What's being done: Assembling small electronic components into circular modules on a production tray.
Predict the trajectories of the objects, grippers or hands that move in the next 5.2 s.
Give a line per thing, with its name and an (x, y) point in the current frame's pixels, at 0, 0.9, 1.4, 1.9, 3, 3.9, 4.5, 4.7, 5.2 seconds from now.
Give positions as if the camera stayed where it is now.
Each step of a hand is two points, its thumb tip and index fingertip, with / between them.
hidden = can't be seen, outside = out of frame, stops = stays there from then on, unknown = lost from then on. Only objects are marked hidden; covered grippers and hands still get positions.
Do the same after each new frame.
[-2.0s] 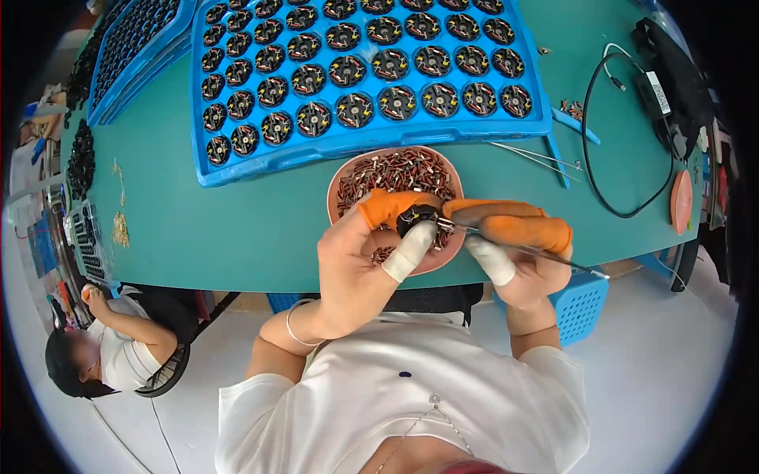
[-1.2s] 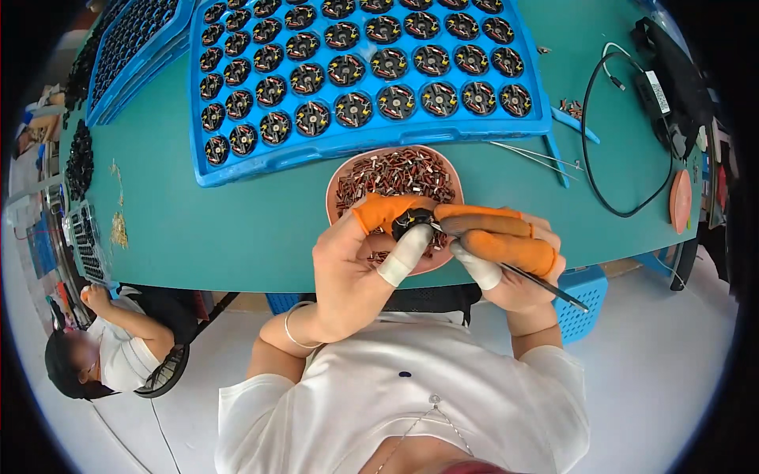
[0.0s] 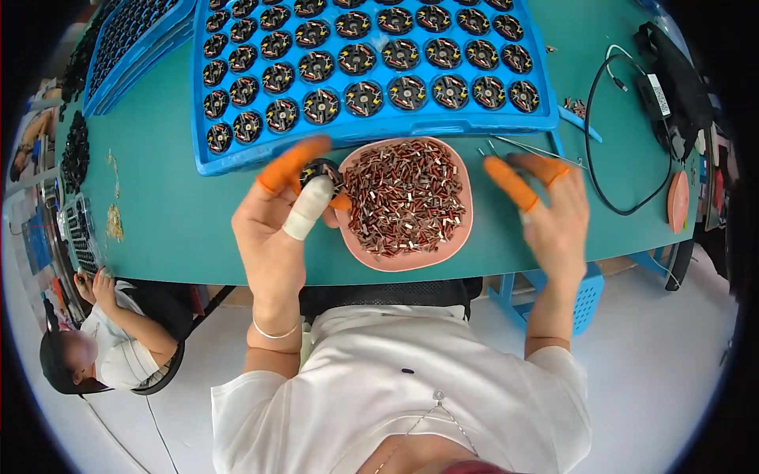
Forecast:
black circular module: (321, 179) (378, 217) (403, 229) (382, 223) (387, 231) (418, 188) (409, 188) (397, 179) (399, 183)
small copper coil: hidden (418, 200) (421, 212) hidden (420, 204) (434, 192) (420, 200) (418, 200) (413, 201)
left hand: (328, 185)/(321, 154) (403, 225)/(397, 195) (405, 212)/(411, 190) (406, 226)/(406, 204) (406, 217)/(401, 200) (418, 215)/(395, 157) (411, 210)/(392, 157) (394, 197)/(381, 155) (400, 199)/(382, 155)
right hand: (508, 199)/(487, 175) (434, 214)/(431, 189) (436, 224)/(431, 198) (452, 204)/(456, 170) (422, 210)/(429, 188) (440, 200)/(445, 181) (431, 209)/(438, 185) (434, 209)/(444, 185) (422, 207)/(439, 192)

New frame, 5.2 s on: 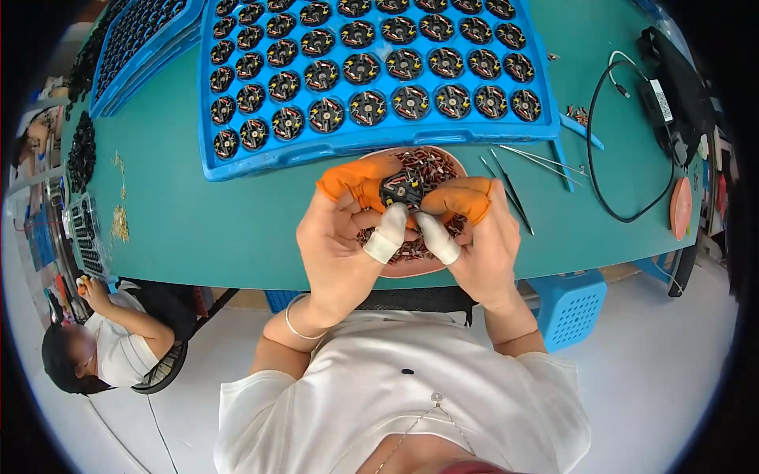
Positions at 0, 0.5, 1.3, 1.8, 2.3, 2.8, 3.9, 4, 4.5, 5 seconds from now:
black circular module: (402, 192) (404, 192) (415, 199) (419, 199) (415, 196) (415, 189) (419, 193) (418, 192) (413, 190) (411, 186)
left hand: (402, 208)/(385, 165) (402, 209)/(391, 166) (412, 221)/(400, 176) (418, 220)/(401, 179) (410, 218)/(394, 177) (404, 221)/(393, 179) (410, 220)/(398, 181) (408, 218)/(398, 177) (401, 217)/(391, 171) (400, 211)/(395, 168)
right hand: (424, 215)/(441, 201) (431, 214)/(444, 200) (430, 222)/(448, 185) (432, 215)/(452, 176) (424, 215)/(444, 170) (422, 213)/(447, 170) (430, 210)/(445, 173) stops

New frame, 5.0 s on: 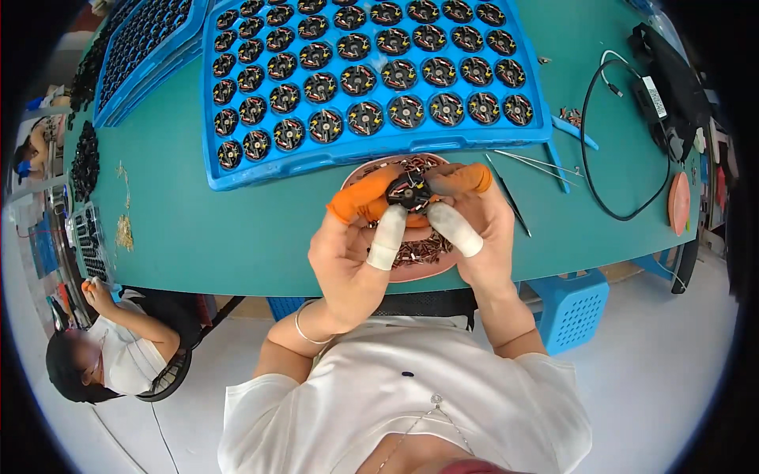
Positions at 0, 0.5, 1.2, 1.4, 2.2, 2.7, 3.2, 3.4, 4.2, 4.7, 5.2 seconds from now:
black circular module: (409, 192) (456, 175) outside outside outside outside outside outside hidden hidden hidden
blue tray of black modules: (145, 41) (145, 41) (145, 41) (145, 41) (160, 21) (183, 22) (176, 24) (167, 25) outside outside (348, 13)
black circular module: hidden hidden hidden hidden hidden hidden hidden hidden (87, 113) (142, 95) (155, 137)
left hand: (398, 217)/(393, 175) (450, 219)/(425, 152) outside outside (113, 58)/(106, 60) (106, 105)/(101, 114) (106, 107)/(105, 104) (96, 108)/(96, 105) (91, 120)/(95, 111) (137, 112)/(139, 100) (159, 162)/(155, 142)
right hand: (427, 218)/(443, 182) (464, 192)/(498, 147) (534, 125)/(555, 90) (544, 151)/(560, 122) (538, 100)/(537, 68) outside (212, 5)/outside outside outside (551, 8)/outside (574, 44)/outside

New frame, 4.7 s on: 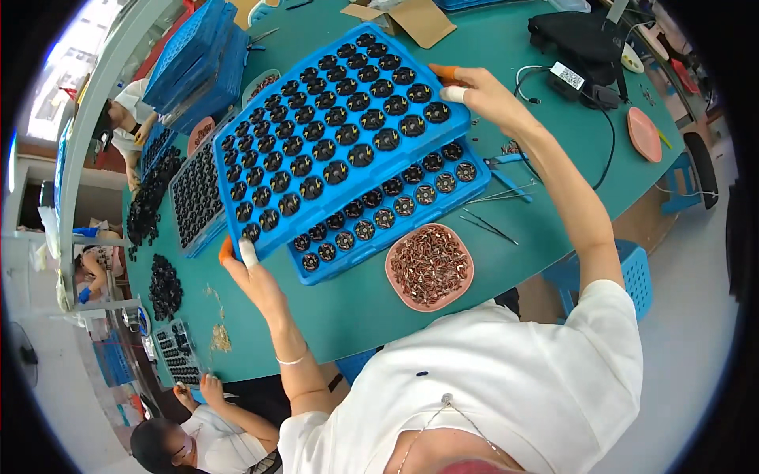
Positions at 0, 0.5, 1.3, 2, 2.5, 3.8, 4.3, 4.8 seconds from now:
blue tray of black modules: (332, 134) (346, 153) (343, 147) stops
purple steel thermos: hidden hidden hidden hidden (172, 279) (273, 434) (261, 446) hidden
thermos lid with black top: hidden hidden hidden hidden (46, 242) (189, 451) (136, 450) (116, 433)
black circular module: (250, 232) (268, 255) (269, 253) (269, 253) hidden hidden hidden hidden
left hand: (242, 243)/(237, 236) (265, 273)/(256, 262) (180, 208)/(129, 200) unknown
right hand: (446, 97)/(430, 72) (463, 116)/(451, 80) (472, 86)/(469, 52) (577, 94)/(581, 47) unknown

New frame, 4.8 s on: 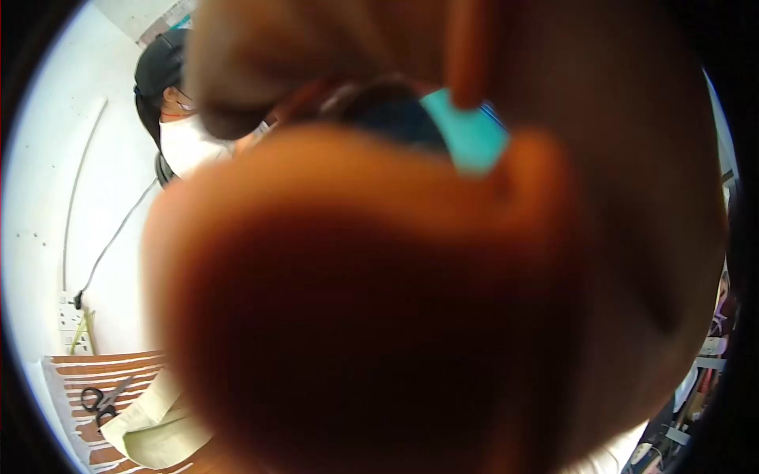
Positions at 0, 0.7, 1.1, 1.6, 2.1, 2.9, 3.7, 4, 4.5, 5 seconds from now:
thermos lid with black top: (379, 118) hidden hidden hidden hidden hidden hidden hidden outside outside
right hand: (441, 191)/(403, 170) (324, 114)/(277, 95) (255, 49)/(219, 39) outside outside outside outside outside outside outside

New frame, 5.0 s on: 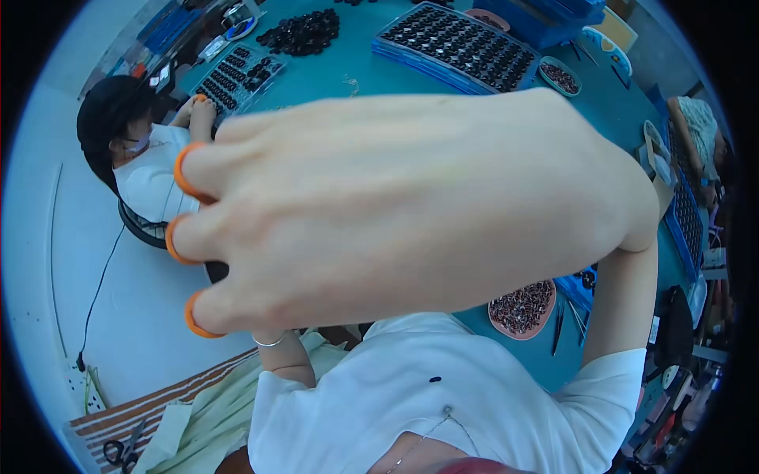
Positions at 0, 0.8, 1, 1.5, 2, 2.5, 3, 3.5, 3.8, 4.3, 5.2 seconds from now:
blue tray of black modules: (581, 282) (581, 282) (581, 282) (581, 282) (581, 282) (581, 282) (581, 282) (581, 282) outside outside outside
purple steel thermos: (269, 304) outside outside outside outside outside outside hidden hidden hidden hidden
thermos lid with black top: (217, 273) outside outside outside outside hidden hidden hidden hidden hidden hidden
black circular module: hidden hidden hidden hidden (339, 434) (339, 434) (339, 434) (339, 434) (339, 434) outside outside
left hand: (300, 369)/(301, 332) outside outside outside outside outside outside outside outside outside outside
right hand: (341, 232)/(288, 203) outside outside outside outside unknown

